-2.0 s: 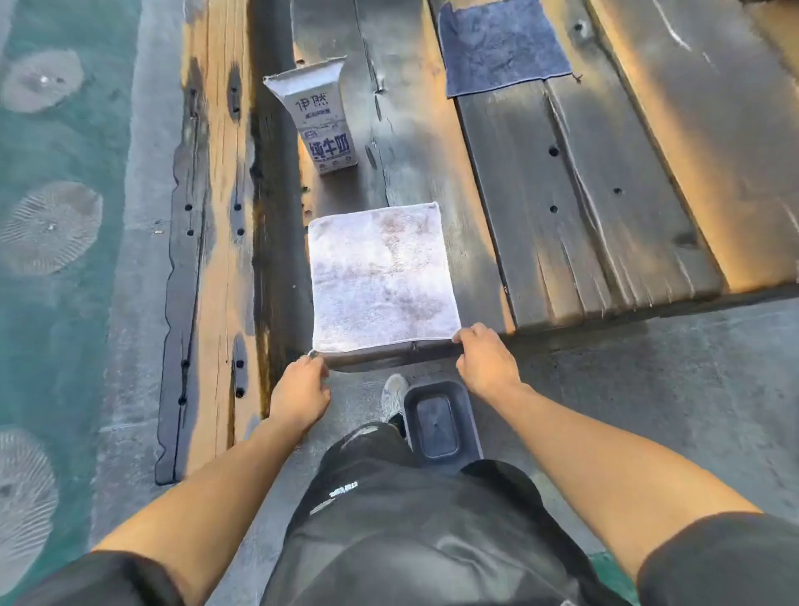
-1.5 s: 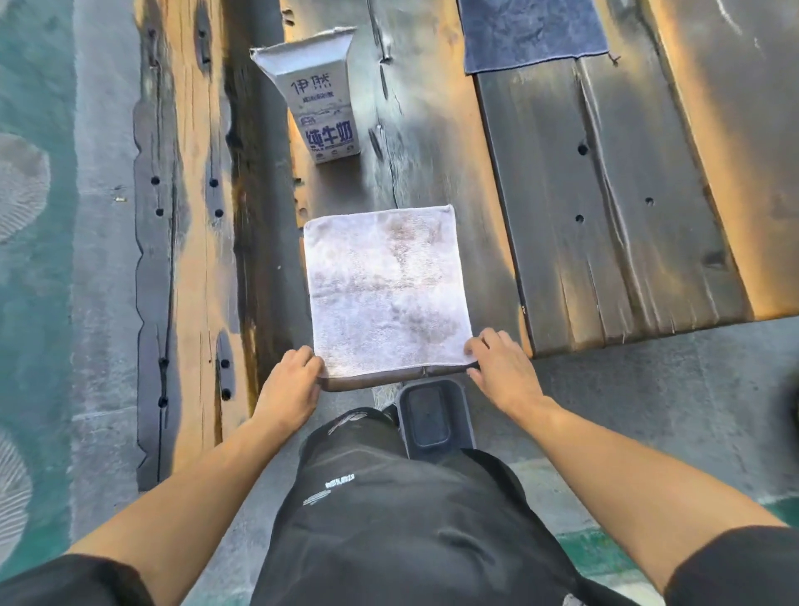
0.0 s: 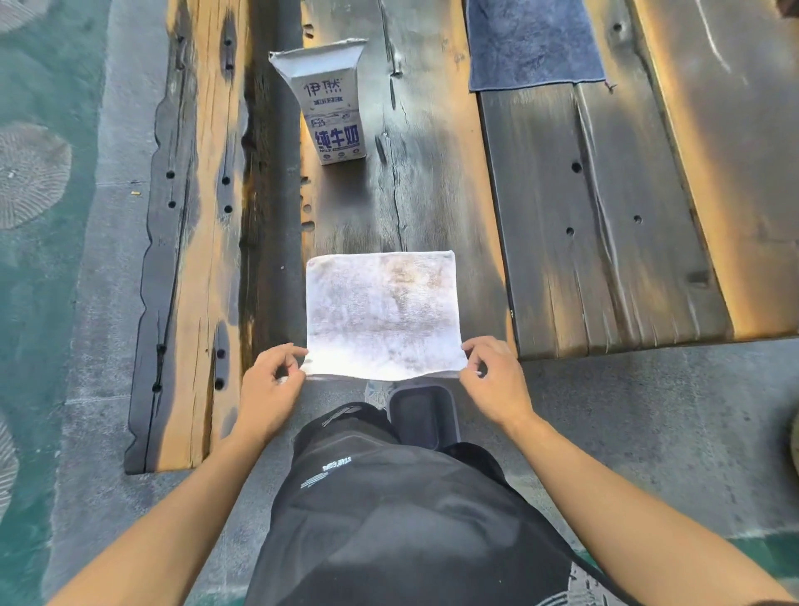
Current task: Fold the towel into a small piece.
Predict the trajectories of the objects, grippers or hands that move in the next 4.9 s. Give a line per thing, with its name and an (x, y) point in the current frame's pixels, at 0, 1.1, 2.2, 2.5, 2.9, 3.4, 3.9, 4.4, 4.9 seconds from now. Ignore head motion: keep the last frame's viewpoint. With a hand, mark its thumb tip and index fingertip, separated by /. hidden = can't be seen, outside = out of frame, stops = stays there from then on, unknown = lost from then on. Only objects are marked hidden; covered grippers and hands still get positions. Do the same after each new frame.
white towel: (383, 316) (378, 289) (369, 278) (384, 312) (391, 300) (356, 281) (344, 276) (342, 284) (342, 292)
left hand: (293, 368)/(302, 373) (297, 259)/(303, 255) (434, 284)/(443, 285) (439, 299)/(454, 304) (446, 260)/(437, 263) (381, 245)/(387, 233) (316, 255)/(321, 248) (305, 256)/(302, 247) (317, 303)/(300, 299)
right hand: (467, 372)/(472, 378) (453, 253)/(451, 254) (458, 317)/(462, 317) (451, 317)/(444, 319) (445, 311)/(444, 308) (391, 295)/(392, 294) (324, 306)/(326, 304) (344, 302)/(351, 295) (367, 300)/(375, 299)

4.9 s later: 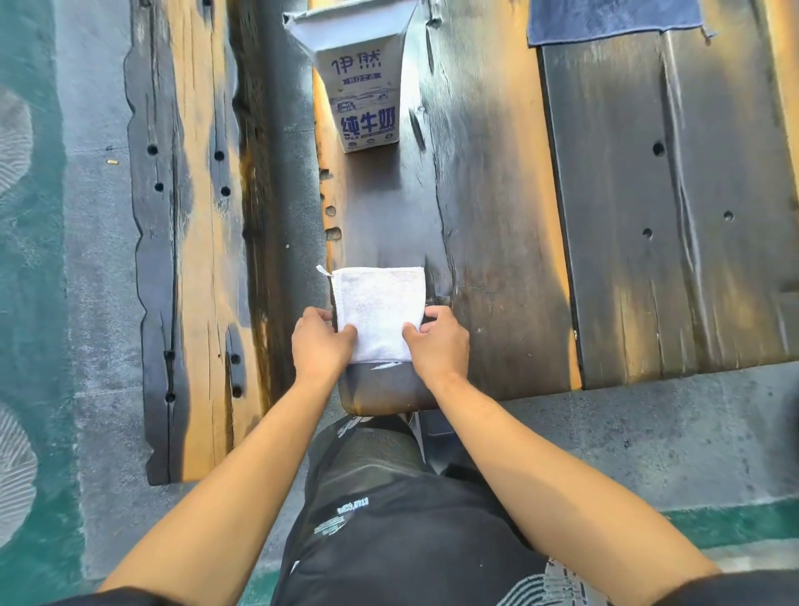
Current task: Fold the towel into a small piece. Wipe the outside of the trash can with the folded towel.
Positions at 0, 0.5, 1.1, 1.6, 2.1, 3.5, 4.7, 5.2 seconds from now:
white towel: (378, 314) (395, 355) (510, 493) (518, 598) (447, 603) (498, 493) (476, 494) (467, 468)
gray plastic trash can: (436, 435) (436, 435) (436, 435) (436, 435) (436, 435) (449, 416) (462, 451) (462, 476)
left hand: (350, 327)/(329, 320) (375, 369)/(372, 343) (508, 504)/(507, 474) (526, 578)/(540, 561) (471, 579)/(459, 582) (475, 477)/(470, 464) (487, 443)/(485, 456) (496, 456)/(488, 469)
right hand: (410, 326)/(418, 323) (425, 364)/(420, 341) (521, 504)/(512, 470) (525, 565)/(510, 556) outside/(463, 579) (508, 495)/(505, 493) (491, 484)/(483, 484) (478, 467)/(482, 464)

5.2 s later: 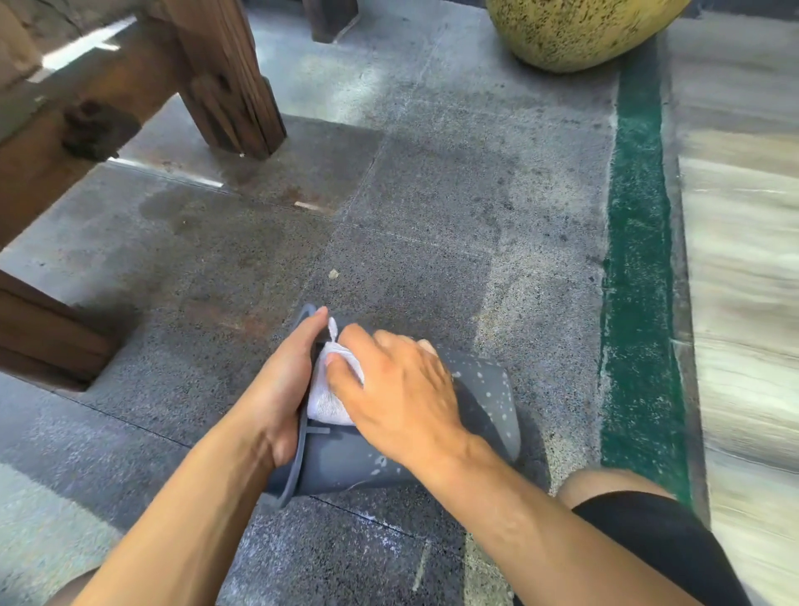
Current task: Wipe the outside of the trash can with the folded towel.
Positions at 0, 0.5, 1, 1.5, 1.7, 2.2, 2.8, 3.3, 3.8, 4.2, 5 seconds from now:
white towel: (331, 390) (383, 392) (478, 388) (481, 357) (410, 360) (352, 352) (418, 366) (492, 378) (498, 357) (369, 355) (368, 331)
gray plastic trash can: (387, 425) (373, 414) (379, 408) (378, 425) (370, 428) (385, 441) (381, 429) (383, 431) (366, 410) (366, 435) (373, 436)
left hand: (334, 305)/(372, 345) (316, 306)/(361, 351) (299, 301)/(338, 356) (313, 308)/(346, 350) (326, 312)/(356, 356) (332, 314)/(375, 351) (323, 306)/(362, 352) (323, 306)/(361, 349) (307, 300)/(348, 332) (318, 305)/(368, 335) (331, 321)/(375, 341)
right hand: (330, 356)/(347, 350) (385, 349)/(397, 360) (482, 358)/(490, 370) (483, 324)/(493, 337) (415, 322)/(423, 330) (353, 330)/(369, 336) (422, 333)/(427, 341) (496, 348)/(496, 354) (498, 304)/(498, 304) (382, 327)/(374, 284) (350, 331)/(342, 336)

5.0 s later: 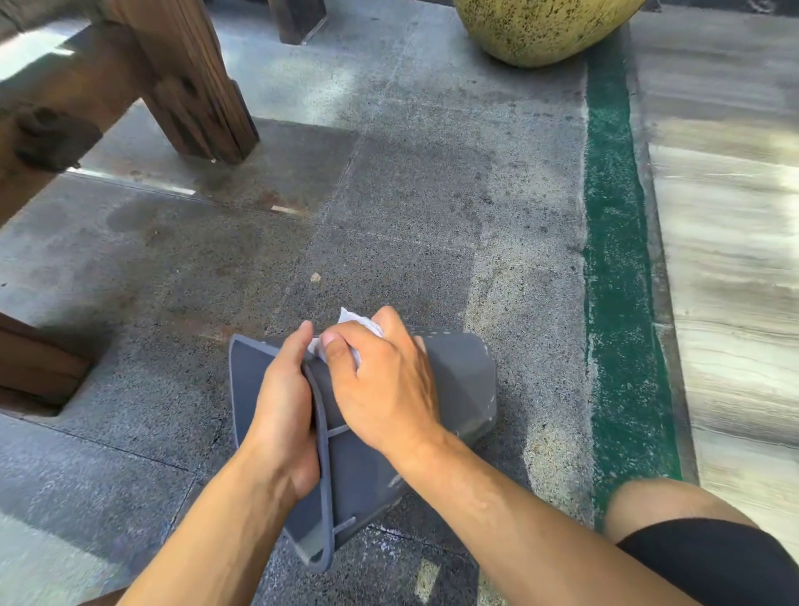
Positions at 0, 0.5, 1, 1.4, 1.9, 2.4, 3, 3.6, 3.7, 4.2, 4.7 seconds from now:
white towel: (352, 332) (374, 333) (390, 333) (435, 327) (462, 334) (497, 339) (371, 371) (333, 356) (331, 356) (326, 357) (360, 351)
gray plastic trash can: (365, 440) (355, 432) (343, 427) (349, 422) (355, 424) (363, 430) (377, 416) (373, 396) (371, 393) (369, 395) (363, 397)
left hand: (313, 324)/(360, 342) (313, 343)/(355, 359) (291, 354)/(317, 373) (291, 372)/(310, 377) (287, 379)/(314, 375) (289, 372)/(324, 357) (330, 351)/(365, 355) (317, 338)/(351, 339) (318, 342)/(348, 341) (304, 359)/(343, 360) (300, 361)/(327, 378)
right hand: (334, 333)/(325, 339) (367, 335)/(356, 338) (391, 329)/(382, 333) (433, 322)/(424, 327) (468, 318)/(461, 322) (492, 297)/(488, 299) (352, 315)/(340, 306) (314, 343)/(321, 345) (313, 345)/(321, 347) (312, 357)/(325, 359) (353, 351)/(363, 353)

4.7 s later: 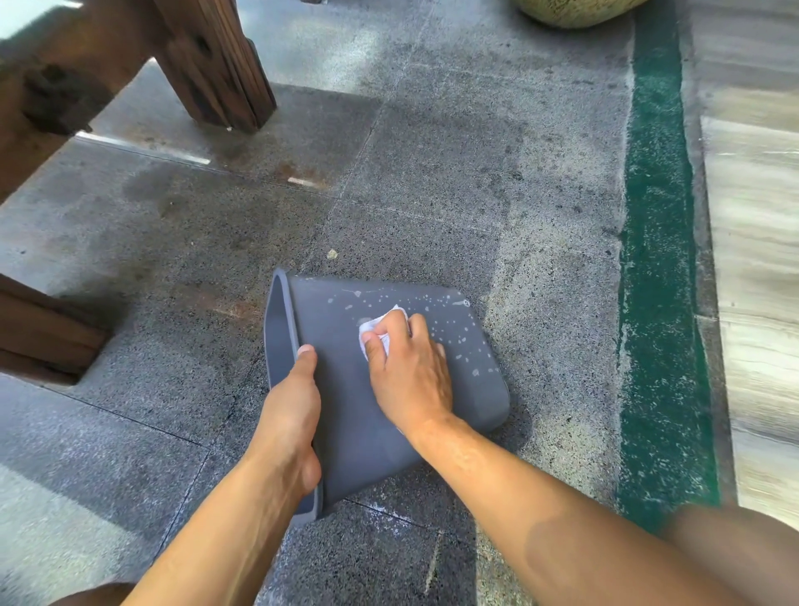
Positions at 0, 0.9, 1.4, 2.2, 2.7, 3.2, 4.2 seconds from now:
white towel: (378, 335) (443, 325) (489, 358) (482, 340) (366, 360) (344, 323) (418, 329)
gray plastic trash can: (381, 384) (379, 382) (385, 378) (393, 408) (410, 442) (407, 441) (396, 457)
left hand: (314, 343)/(343, 362) (290, 339)/(313, 373) (290, 330)/(316, 379) (315, 311)/(362, 330) (300, 308)/(374, 327) (306, 321)/(359, 323) (282, 330)/(319, 358)
right hand: (371, 334)/(381, 337) (438, 325)/(448, 327) (492, 328)/(499, 333) (481, 292)/(484, 297) (350, 323)/(360, 298) (317, 325)/(324, 324) (409, 327)/(407, 333)

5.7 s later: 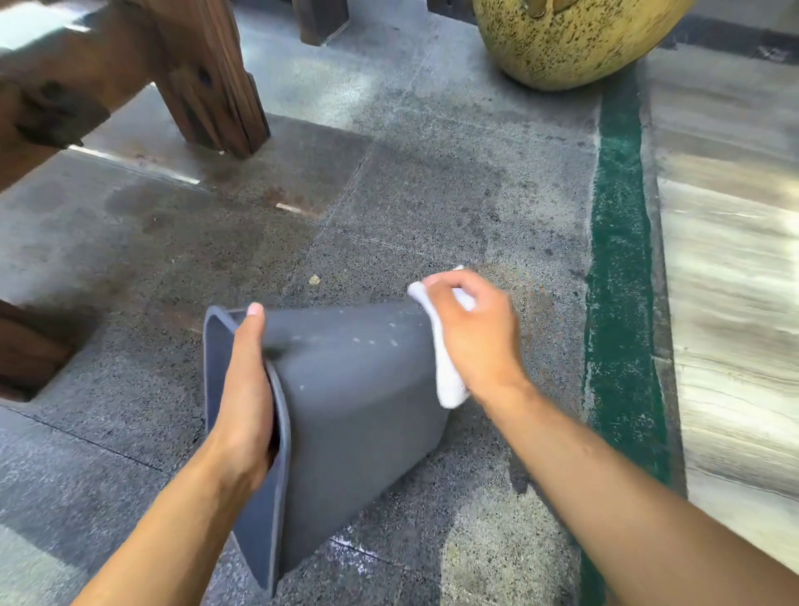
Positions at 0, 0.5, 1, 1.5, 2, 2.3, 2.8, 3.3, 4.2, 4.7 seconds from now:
white towel: (444, 344) (331, 361) (339, 352) (380, 347) (424, 346) (449, 345) (468, 351) (491, 363) (337, 336) (345, 340)
gray plastic trash can: (332, 419) (332, 438) (332, 431) (334, 425) (338, 424) (341, 423) (346, 423) (350, 426) (352, 436) (353, 442)
left hand: (261, 305)/(330, 327) (267, 305)/(353, 326) (266, 313)/(352, 334) (262, 314)/(342, 335) (276, 326)/(331, 343) (270, 327)/(323, 345) (271, 326)/(327, 345) (246, 319)/(326, 340) (276, 326)/(350, 325) (281, 329)/(357, 337)
right hand: (426, 285)/(419, 288) (312, 328)/(311, 323) (318, 332)/(318, 339) (361, 328)/(360, 334) (411, 325)/(408, 329) (437, 325)/(433, 332) (465, 327)/(460, 335) (494, 319)/(483, 321) (321, 312)/(320, 306) (335, 317)/(329, 320)

